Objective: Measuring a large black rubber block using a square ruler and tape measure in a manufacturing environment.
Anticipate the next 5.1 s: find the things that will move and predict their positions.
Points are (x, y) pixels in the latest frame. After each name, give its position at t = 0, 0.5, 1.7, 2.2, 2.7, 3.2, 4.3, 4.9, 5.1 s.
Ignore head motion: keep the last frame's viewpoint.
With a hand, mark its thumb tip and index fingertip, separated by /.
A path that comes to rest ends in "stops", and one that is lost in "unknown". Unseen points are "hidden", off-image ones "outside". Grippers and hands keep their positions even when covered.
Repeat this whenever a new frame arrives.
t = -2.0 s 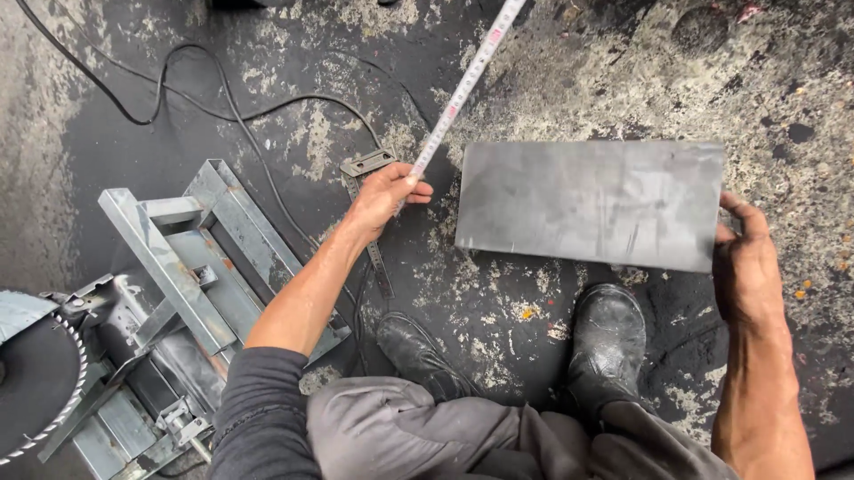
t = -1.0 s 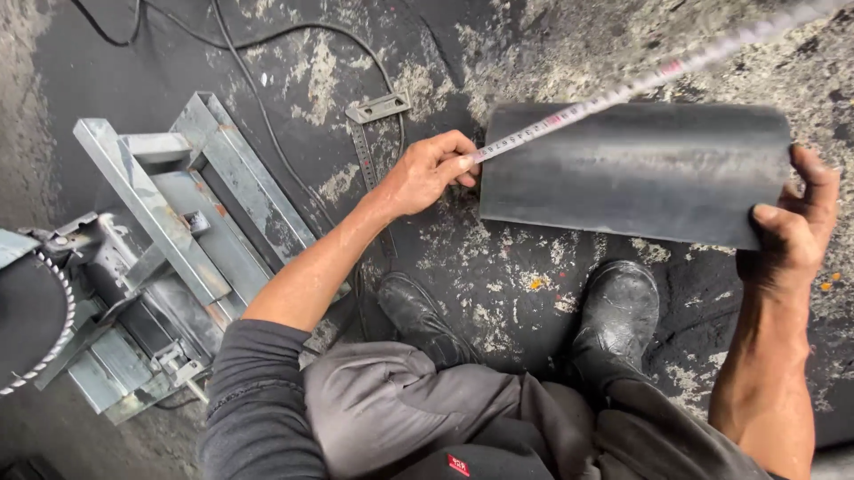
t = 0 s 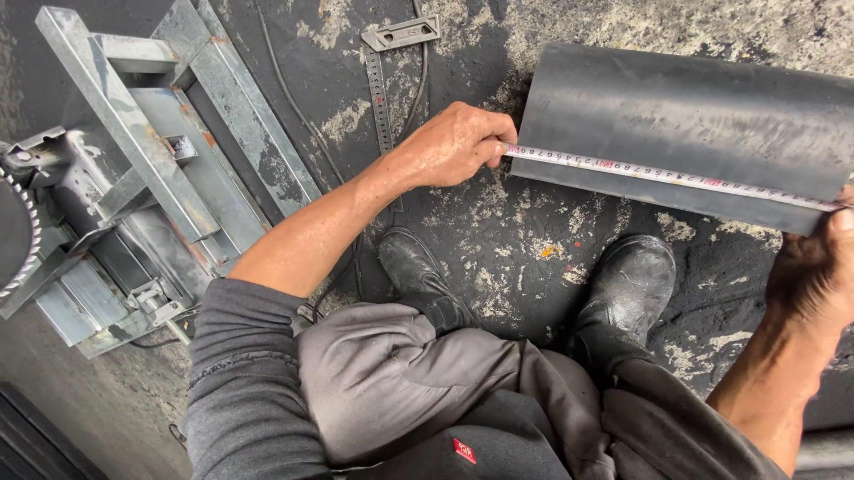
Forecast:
large black rubber block: (687, 136) (675, 128) (681, 130) (684, 132) (684, 135) (665, 125) (674, 127) (663, 122) (663, 125)
white tape measure strip: (678, 179) (641, 180) (666, 177) (673, 169) (675, 171) (660, 178) (628, 165) outside (522, 2)
left hand: (502, 144)/(508, 149) (508, 151)/(511, 151) (494, 142)/(503, 145) (497, 138)/(505, 144) (495, 138)/(506, 144) (501, 144)/(508, 143) (498, 146)/(500, 145) (422, 100)/(426, 101) (431, 107)/(433, 106)
right hand: (837, 217)/(842, 190) (842, 220)/(833, 200) (828, 218)/(821, 201) (829, 216)/(833, 193) (835, 214)/(838, 187) (841, 216)/(835, 192) (821, 213)/(812, 205) (812, 205)/(810, 181) (815, 207)/(810, 181)

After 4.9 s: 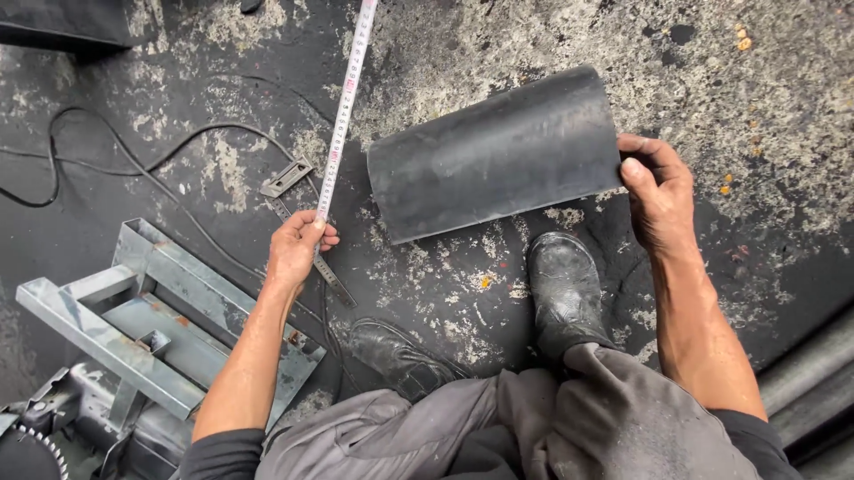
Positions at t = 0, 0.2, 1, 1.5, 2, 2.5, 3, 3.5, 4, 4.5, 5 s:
large black rubber block: (494, 155) (493, 157) (509, 153) (476, 357) outside outside outside outside outside outside outside
white tape measure strip: (346, 109) (384, 105) (442, 114) (442, 114) (442, 114) (442, 114) (442, 114) hidden hidden hidden hidden
left hand: (322, 220)/(328, 219) (335, 220)/(339, 218) (395, 176)/(389, 167) (300, 411)/(336, 401) outside outside outside outside outside outside outside
right hand: (629, 163)/(624, 143) (629, 164)/(623, 144) (628, 147)/(616, 156) (604, 266)/(646, 284) outside outside outside outside outside outside outside

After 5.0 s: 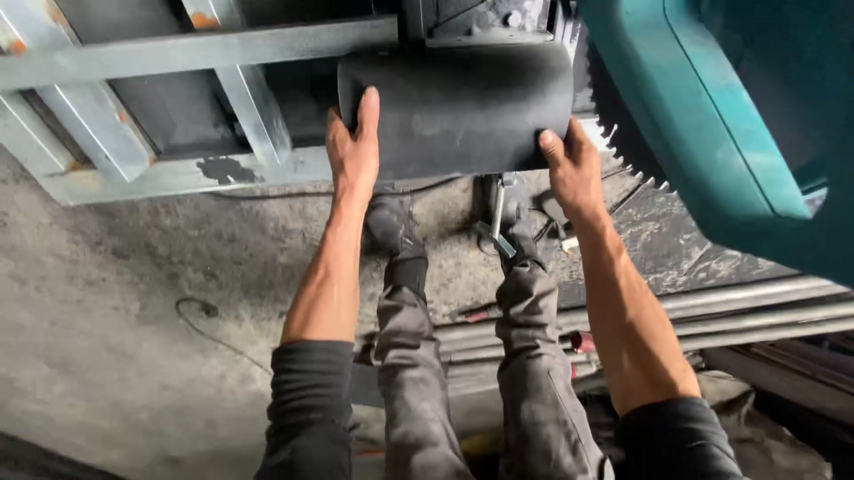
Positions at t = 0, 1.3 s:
large black rubber block: (455, 111) (465, 154)
left hand: (374, 122)/(362, 129) (503, 161)/(462, 94)
right hand: (539, 161)/(542, 137) outside

